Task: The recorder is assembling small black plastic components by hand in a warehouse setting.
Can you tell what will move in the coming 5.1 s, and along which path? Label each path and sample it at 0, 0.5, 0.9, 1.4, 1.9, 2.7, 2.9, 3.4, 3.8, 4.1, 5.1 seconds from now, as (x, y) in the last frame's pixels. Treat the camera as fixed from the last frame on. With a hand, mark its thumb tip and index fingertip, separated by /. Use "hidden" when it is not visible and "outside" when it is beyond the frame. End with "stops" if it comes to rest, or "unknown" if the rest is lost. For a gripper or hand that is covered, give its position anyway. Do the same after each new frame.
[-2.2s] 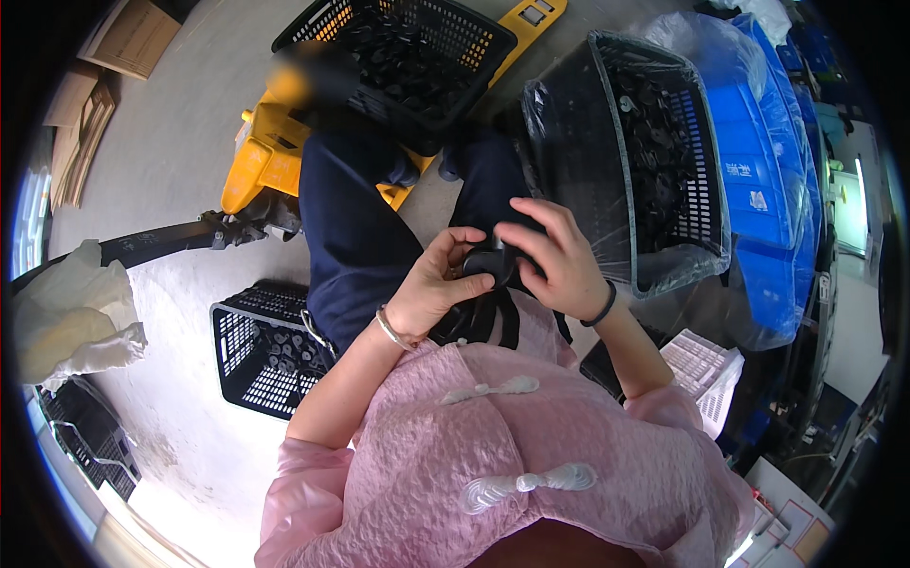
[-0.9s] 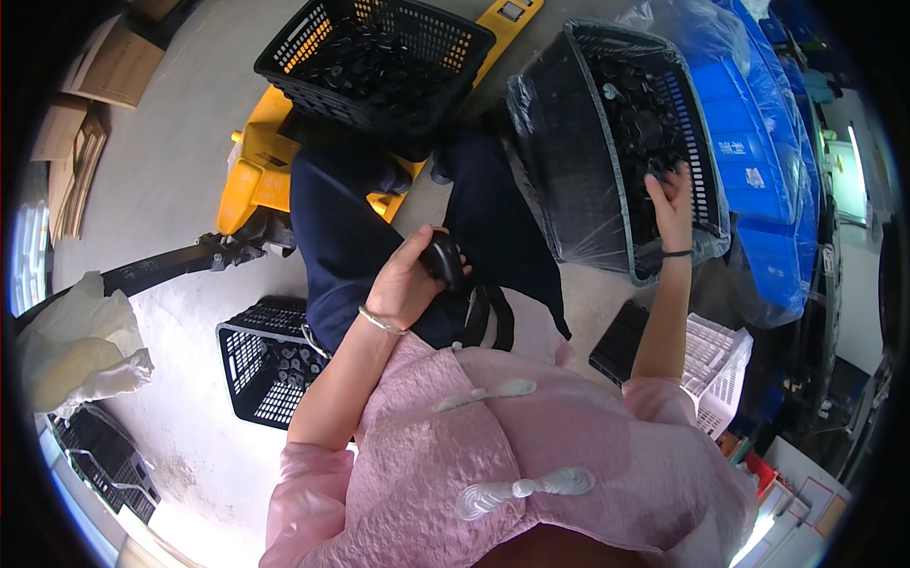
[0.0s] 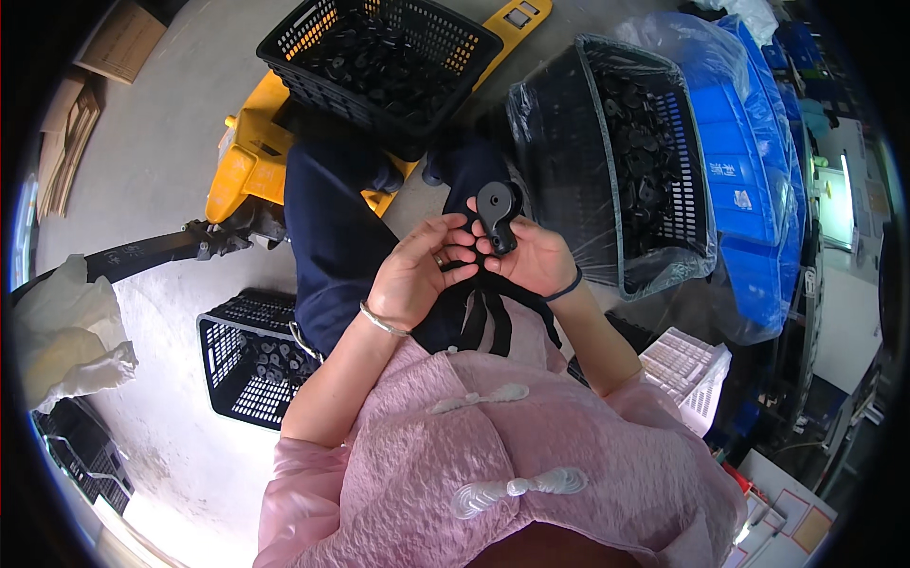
black plastic caster-shaped part: (498, 213) (463, 231) (475, 228) hidden hidden hidden hidden hidden hidden hidden hidden
bunch of black plastic parts: hidden hidden hidden hidden hidden hidden hidden hidden hidden (349, 95) (374, 55)
left hand: (436, 224)/(460, 219) (450, 229)/(461, 206) (472, 255)/(459, 190) (465, 241)/(464, 220) (489, 181)/(490, 171) (476, 164)/(483, 167) (482, 159)/(489, 162) (434, 102)/(431, 107) (322, 67)/(292, 67) (354, 85)/(329, 78) (356, 59)/(386, 60)
right hand: (515, 221)/(476, 207) (502, 240)/(484, 210) (497, 238)/(490, 201) (613, 145)/(633, 118) (390, 63)/(396, 67) (319, 90)/(332, 70) (324, 101)/(327, 76) (358, 95)/(366, 78) (373, 75)/(389, 85) (355, 91)/(361, 101) (368, 68)/(363, 46)

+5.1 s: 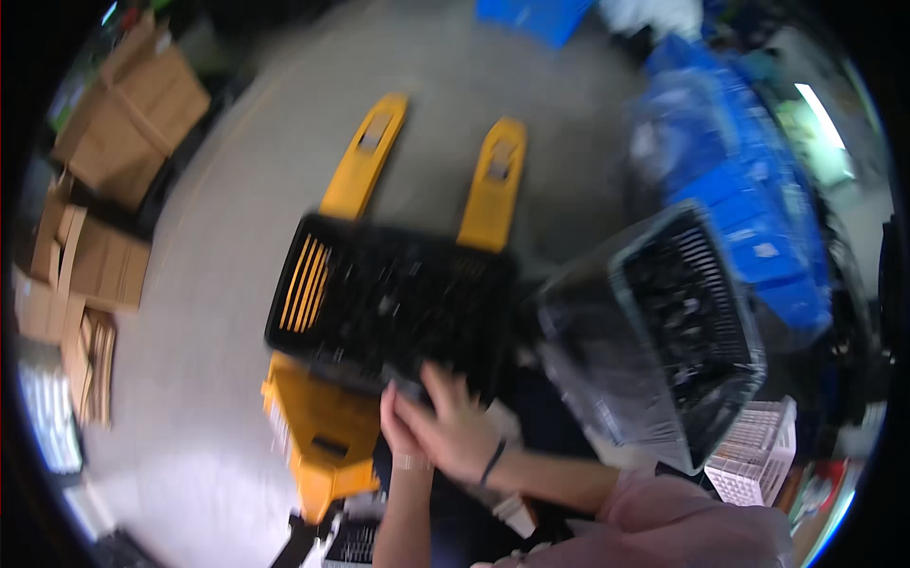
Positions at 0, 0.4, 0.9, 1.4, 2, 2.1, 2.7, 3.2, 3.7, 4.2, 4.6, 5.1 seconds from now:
bunch of black plastic parts: (408, 386) (477, 530) outside outside outside outside outside outside outside outside outside outside
black plastic caster-shaped part: hidden hidden hidden (625, 566) (607, 510) (606, 516) (600, 526) (603, 505) (606, 507) (614, 471) (659, 421) hidden
left hand: (389, 388)/(417, 370) (454, 511)/(475, 496) (484, 515)/(509, 485) outside outside outside outside outside unknown
right hand: (418, 422)/(399, 397) outside outside outside/(626, 554) (612, 519)/(599, 504) (608, 520)/(600, 512) (609, 514)/(603, 520) (613, 497)/(579, 498) (625, 471)/(586, 515) (607, 460)/(587, 468) (673, 399)/(645, 412) outside

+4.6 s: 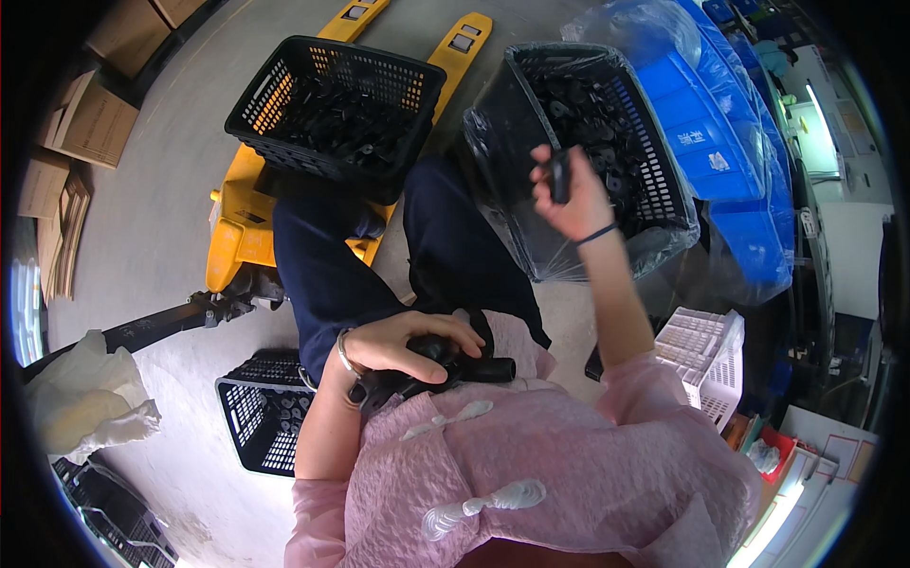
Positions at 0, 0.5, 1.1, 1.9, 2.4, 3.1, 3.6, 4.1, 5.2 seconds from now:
bunch of black plastic parts: (432, 368) (399, 359) (397, 361) (394, 362) (392, 362) (393, 360) (394, 358) (393, 355) (397, 369)
black plastic caster-shaped part: (485, 369) (479, 353) (502, 316) (497, 222) (522, 198) (498, 179) (503, 181) (532, 178) hidden
left hand: (442, 382)/(475, 355) (407, 357)/(451, 343) (398, 347)/(443, 333) (383, 347)/(431, 335) (382, 345)/(431, 334) (381, 342)/(430, 333) (380, 341)/(430, 332) (381, 335)/(430, 327) (423, 309)/(456, 301)
right hand: (573, 153)/(540, 156) (491, 364)/(467, 323) (517, 320)/(501, 298) (512, 230)/(491, 204) (538, 204)/(485, 181) (497, 193)/(503, 172) (503, 197)/(504, 172) (530, 195)/(535, 161) (447, 285)/(408, 245)

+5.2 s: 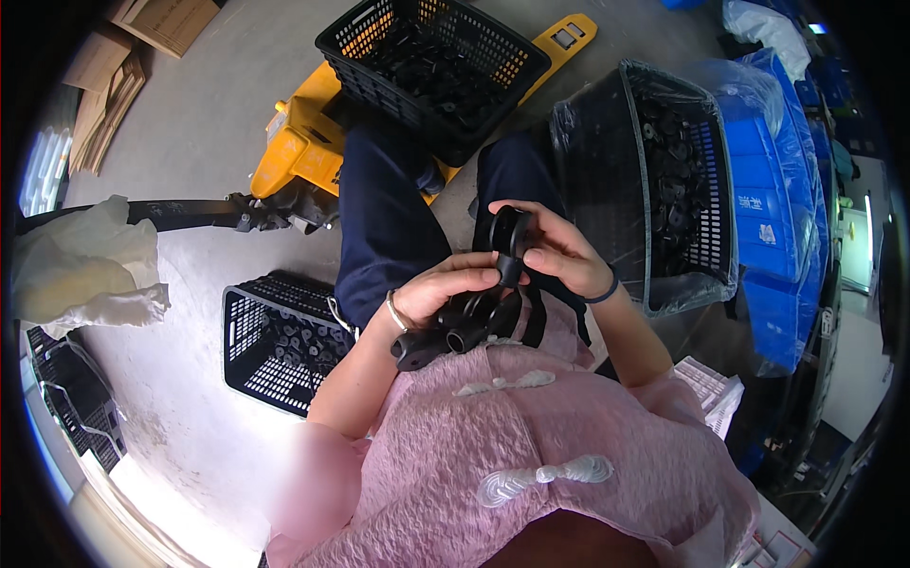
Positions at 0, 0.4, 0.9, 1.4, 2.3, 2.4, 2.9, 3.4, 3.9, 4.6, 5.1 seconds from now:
bunch of black plastic parts: (448, 327) (459, 318) (456, 310) (453, 319) (457, 325) (457, 324) (460, 324) (457, 320) (455, 317) (446, 327) (447, 326)
black plastic caster-shaped part: (510, 241) (533, 225) hidden hidden hidden hidden hidden hidden hidden hidden hidden
black plastic caster-shaped part: hidden hidden hidden (520, 265) (533, 266) (537, 264) (568, 235) (552, 211) hidden hidden hidden
black plastic caster-shaped part: hidden hidden hidden hidden hidden hidden hidden hidden (474, 281) (501, 237) (505, 257)
left hand: (497, 273)/(524, 277) (484, 273)/(515, 278) (476, 249)/(503, 275) (475, 245)/(500, 261) (498, 275)/(514, 268) stops
right hand: (528, 257)/(499, 208) (534, 249)/(530, 192) (646, 212)/(677, 169) (522, 295)/(515, 232) (545, 261)/(540, 246) (545, 260)/(544, 250) (576, 241)/(567, 208) (559, 228)/(553, 207) (691, 181)/(726, 162) (507, 254)/(517, 218) (525, 268)/(518, 242)

